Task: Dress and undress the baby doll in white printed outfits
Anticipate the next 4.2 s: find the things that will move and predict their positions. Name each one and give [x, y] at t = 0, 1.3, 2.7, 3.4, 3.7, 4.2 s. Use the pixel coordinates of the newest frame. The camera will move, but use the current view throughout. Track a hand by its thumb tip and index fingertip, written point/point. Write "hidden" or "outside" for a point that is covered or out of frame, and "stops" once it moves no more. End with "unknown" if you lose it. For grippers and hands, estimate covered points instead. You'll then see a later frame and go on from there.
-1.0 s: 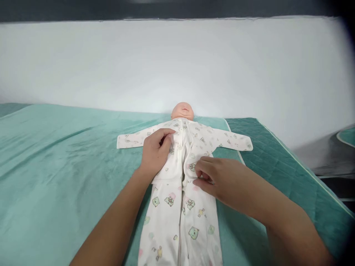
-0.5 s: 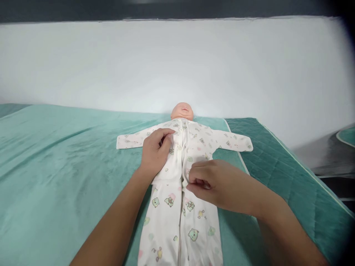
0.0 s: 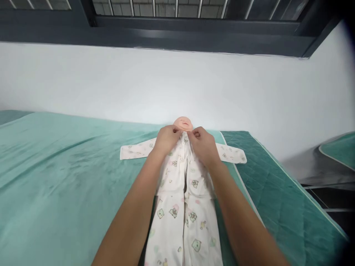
left hand: [182, 132]/[183, 136] [185, 134]/[185, 134] [183, 134]/[183, 139] [184, 146]/[183, 148] [186, 142]/[185, 144] [187, 144]/[186, 144]
right hand: [190, 133]/[192, 139] [189, 135]/[185, 134] [193, 138]/[193, 141] [189, 147]/[191, 151] [191, 146]/[191, 149] [189, 147]/[189, 144]

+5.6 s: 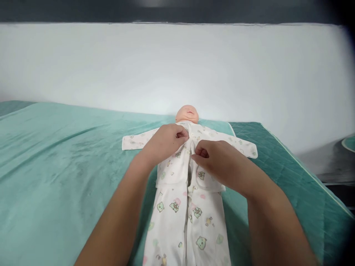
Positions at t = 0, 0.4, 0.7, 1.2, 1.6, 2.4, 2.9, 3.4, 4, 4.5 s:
left hand: [187, 138]/[188, 144] [191, 155]/[189, 158] [191, 155]/[188, 157] [192, 150]/[193, 150] [194, 150]/[193, 149] [193, 152]/[191, 147] [190, 159]/[192, 150] [192, 142]/[191, 147] [195, 133]/[193, 125] [196, 134]/[197, 128]
right hand: [198, 156]/[206, 164] [195, 150]/[198, 158] [194, 148]/[195, 156] [196, 148]/[198, 156] [198, 143]/[197, 153] [195, 146]/[195, 151] [195, 152]/[193, 153] [197, 143]/[196, 144] [194, 133]/[189, 124] [194, 133]/[187, 128]

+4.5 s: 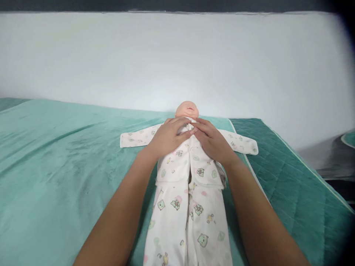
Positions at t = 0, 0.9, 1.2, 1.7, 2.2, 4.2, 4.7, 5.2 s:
left hand: [196, 130]/[197, 124] [149, 184]/[149, 172] [159, 184]/[160, 175] [152, 187]/[152, 183] [145, 264]/[148, 251] unknown
right hand: [194, 129]/[187, 124] [224, 193]/[223, 177] [222, 186]/[215, 184] [226, 200]/[220, 197] outside outside unknown

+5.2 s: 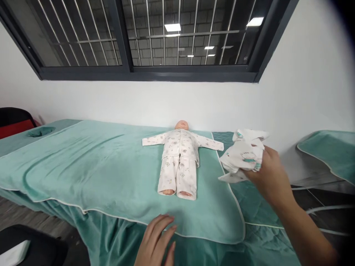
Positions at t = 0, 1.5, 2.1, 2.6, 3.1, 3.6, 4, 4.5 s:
left hand: [169, 238]/[178, 226] [179, 128]/[183, 127] [179, 129]/[182, 128] [178, 129]/[183, 128] [178, 129]/[185, 128] [178, 128]/[181, 127] [179, 134]/[182, 132] [179, 134]/[182, 132]

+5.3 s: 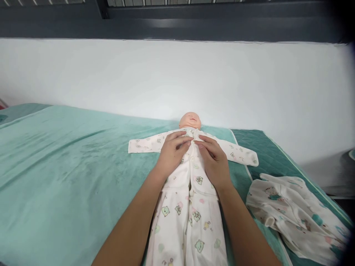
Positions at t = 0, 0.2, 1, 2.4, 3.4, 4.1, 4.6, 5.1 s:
white printed baby shirt: [191, 158] [191, 158] [190, 158] [192, 159] [192, 159] [192, 160] [193, 160] [178, 158]
left hand: [189, 142]/[195, 139] [189, 143]/[195, 139] [187, 143]/[194, 139] [194, 158]/[193, 161] [193, 158]/[193, 161] [194, 162]/[191, 158] [195, 159]/[191, 158] [174, 134]/[172, 136]
right hand: [201, 146]/[194, 141] [201, 146]/[194, 142] [206, 145]/[202, 147] [195, 159]/[195, 159] [196, 157]/[197, 158] [194, 156]/[194, 159] [197, 159]/[198, 160] [216, 144]/[218, 141]

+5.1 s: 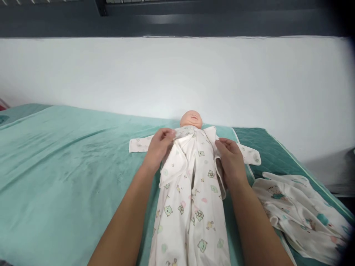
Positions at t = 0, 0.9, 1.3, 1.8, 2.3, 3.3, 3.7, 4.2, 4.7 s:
white printed baby shirt: [179, 157] [160, 166] [159, 159] [158, 163] [158, 162] [159, 164] [165, 161] [162, 162] [158, 160]
baby doll in printed pants: [193, 177] [193, 177] [193, 177] [193, 177] [193, 177] [193, 177] [201, 177] [197, 179] [191, 177]
left hand: [174, 133]/[173, 135] [170, 136]/[174, 131] [158, 134]/[163, 131] [165, 137]/[172, 132] [156, 139]/[165, 133] [160, 145]/[164, 133] [157, 145]/[157, 133] [159, 141]/[156, 126] [154, 140]/[154, 132]
right hand: [218, 142]/[219, 140] [211, 140]/[208, 134] [225, 139]/[222, 144] [213, 144]/[205, 134] [215, 149]/[212, 137] [165, 143]/[163, 135] [179, 133]/[176, 133] [173, 136]/[167, 132] [206, 128]/[204, 123]

